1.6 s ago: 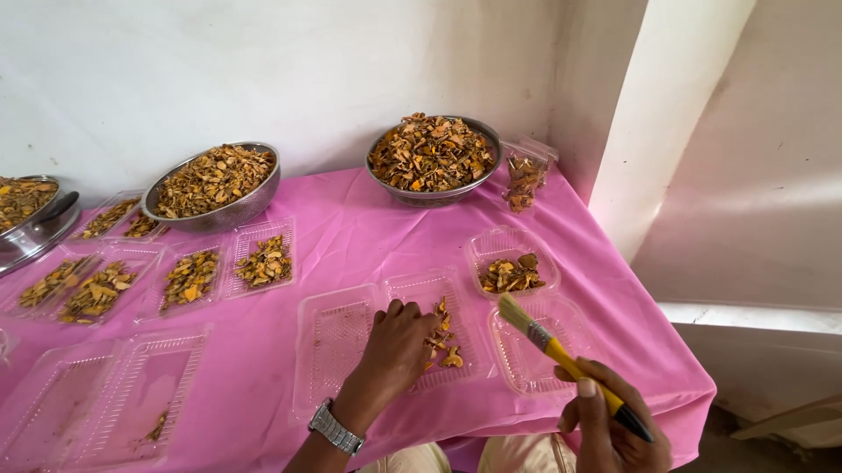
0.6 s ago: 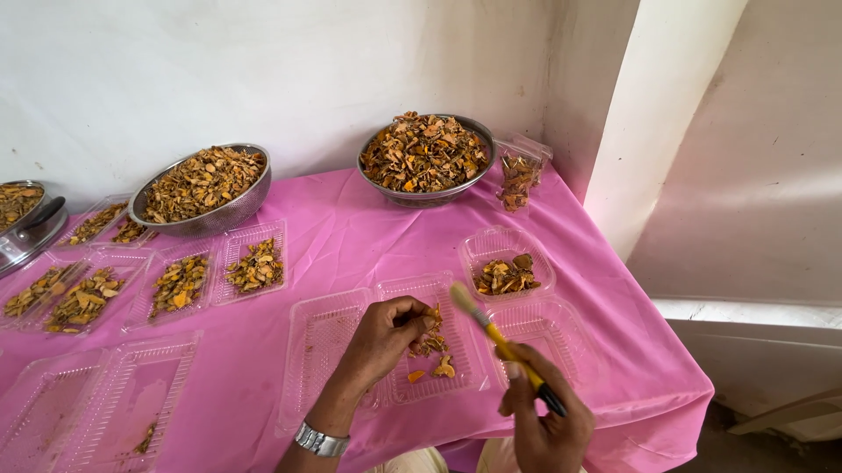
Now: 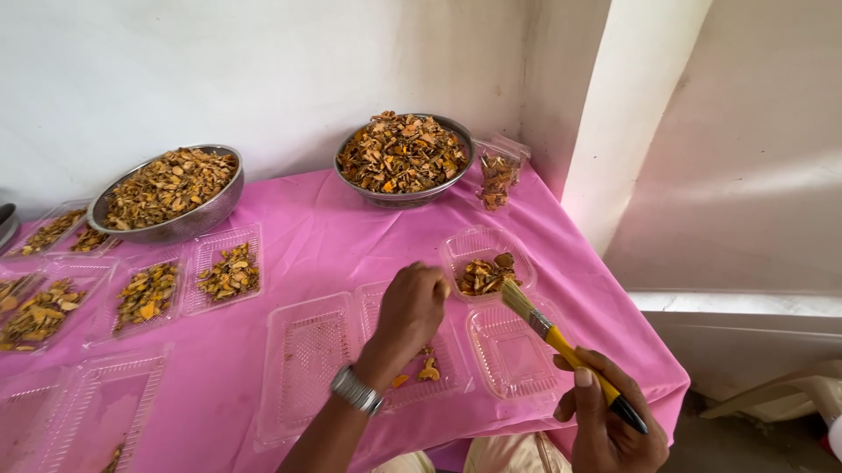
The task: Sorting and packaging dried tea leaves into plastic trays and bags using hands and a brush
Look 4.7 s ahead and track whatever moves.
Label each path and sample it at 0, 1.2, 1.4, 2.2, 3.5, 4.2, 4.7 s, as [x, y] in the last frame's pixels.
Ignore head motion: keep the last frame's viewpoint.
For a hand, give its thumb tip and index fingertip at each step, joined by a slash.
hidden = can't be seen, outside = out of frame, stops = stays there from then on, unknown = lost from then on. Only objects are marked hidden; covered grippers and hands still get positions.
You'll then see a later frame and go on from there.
yellow-handled paintbrush: [566, 349] [464, 380] [477, 360] [564, 364] [465, 354] [539, 345] [568, 356]
left hand: [439, 294]/[443, 308] [401, 334]/[405, 330] [408, 342]/[412, 338] [422, 314]/[416, 318] [404, 321]/[406, 316] [467, 273]/[472, 270] [418, 324]/[412, 320]
right hand: [583, 373]/[577, 357] [477, 391]/[473, 376] [485, 386]/[481, 366] [594, 381]/[580, 371] [474, 381]/[473, 354] [557, 364]/[553, 345] [590, 374]/[579, 359]

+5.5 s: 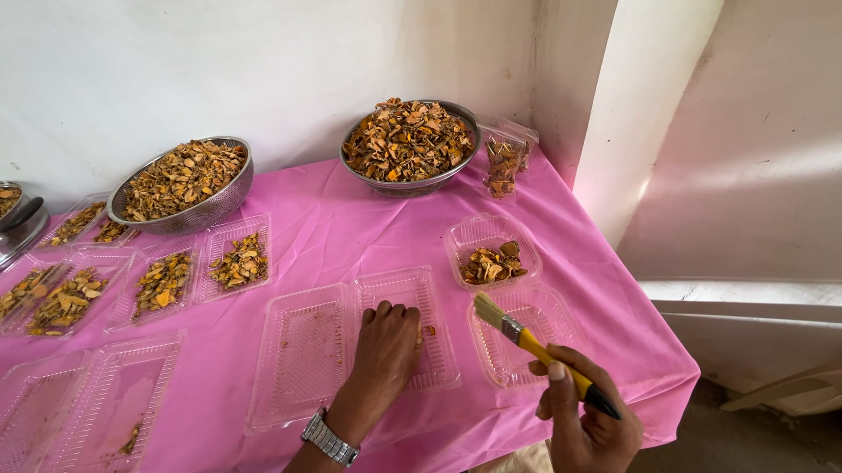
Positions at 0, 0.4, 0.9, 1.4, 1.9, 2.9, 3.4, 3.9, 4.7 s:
yellow-handled paintbrush: [537, 348] [471, 357] [530, 335] [585, 339] [565, 336] [550, 349] [541, 356] [490, 362] [445, 356]
left hand: [413, 340]/[413, 334] [412, 319]/[416, 321] [439, 288]/[440, 296] [457, 268]/[461, 267] [458, 301]/[479, 283] [402, 387]/[399, 344] [400, 368]/[403, 358] [401, 336]/[402, 340] [398, 317]/[406, 313]
right hand: [558, 368]/[552, 351] [488, 384]/[482, 363] [545, 363]/[541, 341] [596, 365]/[597, 345] [570, 363]/[577, 338] [561, 378]/[562, 354] [554, 385]/[552, 358] [500, 396]/[498, 368] [459, 379]/[454, 352]

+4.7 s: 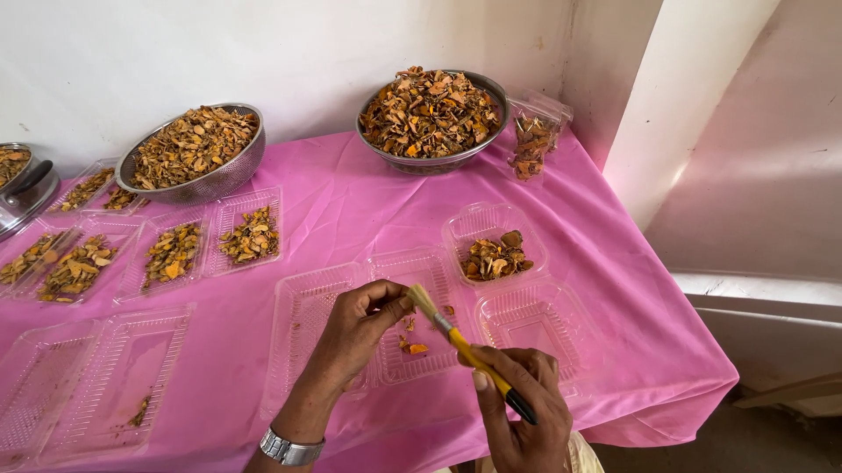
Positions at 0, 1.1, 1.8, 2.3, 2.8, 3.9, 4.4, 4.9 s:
yellow-handled paintbrush: [466, 349] [597, 346] [586, 356] [586, 359] [560, 363] [581, 335] [610, 339] [599, 348]
left hand: [414, 303]/[422, 298] [450, 256]/[468, 258] [412, 340]/[402, 328] [413, 341]/[408, 329] [411, 335]/[411, 330] [470, 260]/[476, 260] [437, 279]/[435, 289] [397, 343]/[401, 345]
right hand: [481, 375]/[476, 346] [619, 369]/[611, 350] [607, 380]/[598, 356] [606, 382]/[598, 357] [578, 388]/[573, 362] [596, 364]/[599, 338] [632, 373]/[628, 349] [621, 379]/[618, 357]

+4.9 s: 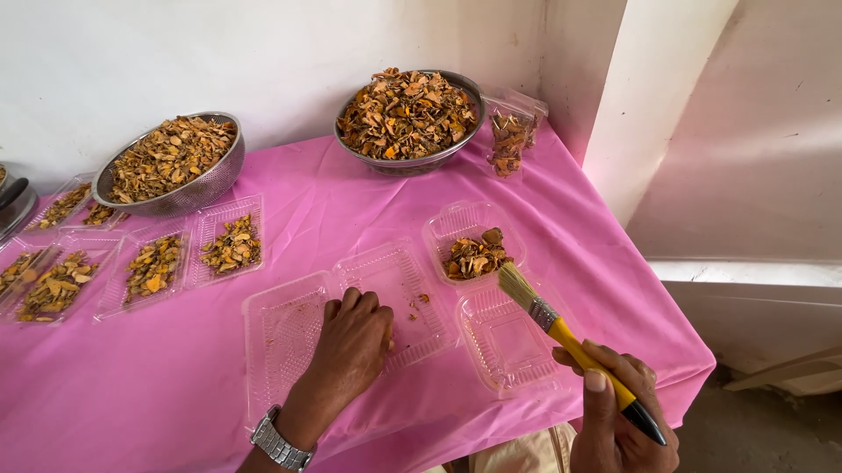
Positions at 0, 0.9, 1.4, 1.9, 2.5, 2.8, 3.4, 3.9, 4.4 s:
yellow-handled paintbrush: [571, 342] [575, 347] [579, 346] [581, 348] [575, 351] [574, 351] [541, 347] [487, 331] [594, 316]
left hand: [381, 345]/[385, 348] [417, 315]/[415, 304] [423, 297]/[419, 294] [413, 303]/[419, 295] [418, 298]/[418, 297] [410, 301]/[419, 296] [408, 297]/[400, 295] [424, 284]/[419, 283] [460, 248]/[470, 241]
right hand: [592, 372]/[590, 349] [595, 372]/[592, 352] [600, 372]/[594, 353] [602, 373]/[595, 353] [594, 376]/[592, 354] [594, 379]/[591, 355] [555, 373]/[554, 347] [502, 348]/[499, 327] [611, 339]/[609, 321]

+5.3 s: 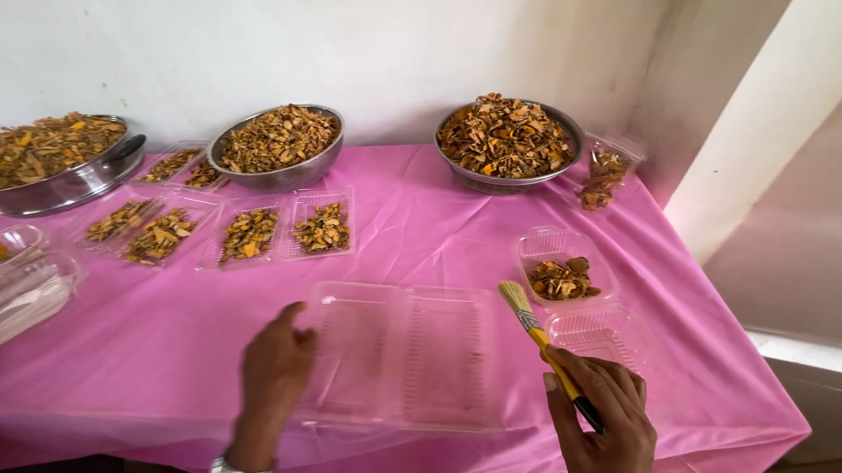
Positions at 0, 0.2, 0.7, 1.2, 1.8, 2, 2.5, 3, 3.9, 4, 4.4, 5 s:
yellow-handled paintbrush: [546, 347] [570, 346] [693, 381] [578, 406] [647, 357] [630, 328] [536, 257] [589, 250] [466, 269] stops
small clear clamshell box with dried leaves: [576, 309] [576, 309] [576, 309] [564, 311] [531, 316] [519, 324] [487, 306] [437, 295] [456, 299] stops
large clear hinged plastic tray: [399, 355] [297, 345] [234, 326] stops
clear zip-lock bag: [29, 305] [29, 305] [29, 305] [29, 305] [29, 305] [29, 305] [29, 305] [29, 305] [29, 305] [29, 305] [29, 305] [32, 277]
left hand: [308, 331]/[302, 303] [215, 335]/[213, 312] [256, 284]/[237, 261] [531, 237]/[531, 218] [432, 318]/[419, 296] [424, 329]/[400, 327] [429, 348]/[422, 312] [401, 356]/[387, 318] [407, 360]/[393, 324] [388, 360]/[383, 330] [113, 307]/[96, 287] [17, 317]/[14, 311]
right hand: [548, 376]/[552, 351] [569, 377]/[578, 352] [689, 409]/[702, 390] [588, 418]/[573, 407] [640, 396]/[652, 366] [626, 362]/[634, 332] [552, 279]/[538, 255] [602, 264]/[592, 244] [472, 304]/[461, 265] [473, 303]/[461, 262] [488, 283]/[483, 247] [491, 272]/[490, 248]

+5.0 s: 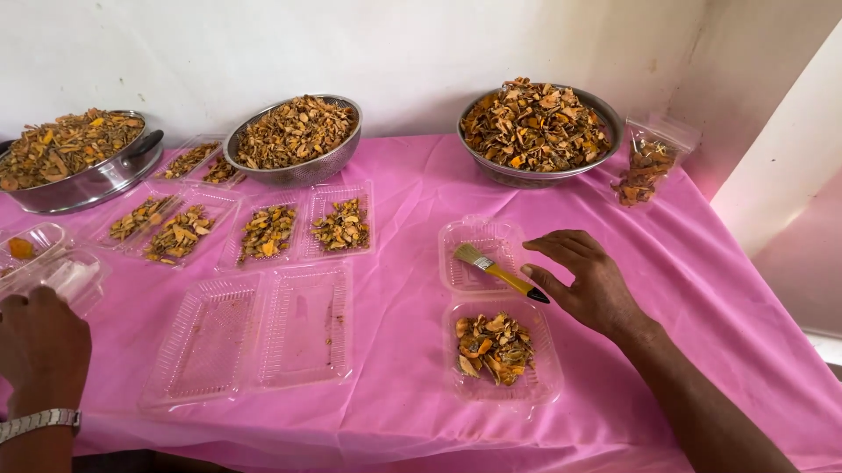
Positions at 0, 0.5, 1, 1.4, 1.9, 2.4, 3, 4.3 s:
large clear hinged plastic tray: [258, 330] [258, 330] [260, 337] [483, 261] [737, 312] [709, 306] stops
clear zip-lock bag: [59, 282] [103, 259] [243, 229] [322, 197] [801, 257] [834, 308] outside [811, 334]
left hand: [51, 315]/[48, 310] [27, 252]/[31, 245] [150, 216]/[157, 205] [191, 185]/[214, 212] [513, 215]/[513, 223] [634, 266]/[625, 262] [770, 351]/[737, 371] [728, 346]/[728, 354]
right hand: [527, 272]/[526, 246] [404, 361]/[386, 341] [344, 367]/[335, 361] [509, 345]/[512, 339] [771, 413]/[775, 406] [771, 411]/[792, 361] [658, 395]/[743, 342] [657, 409]/[761, 349]

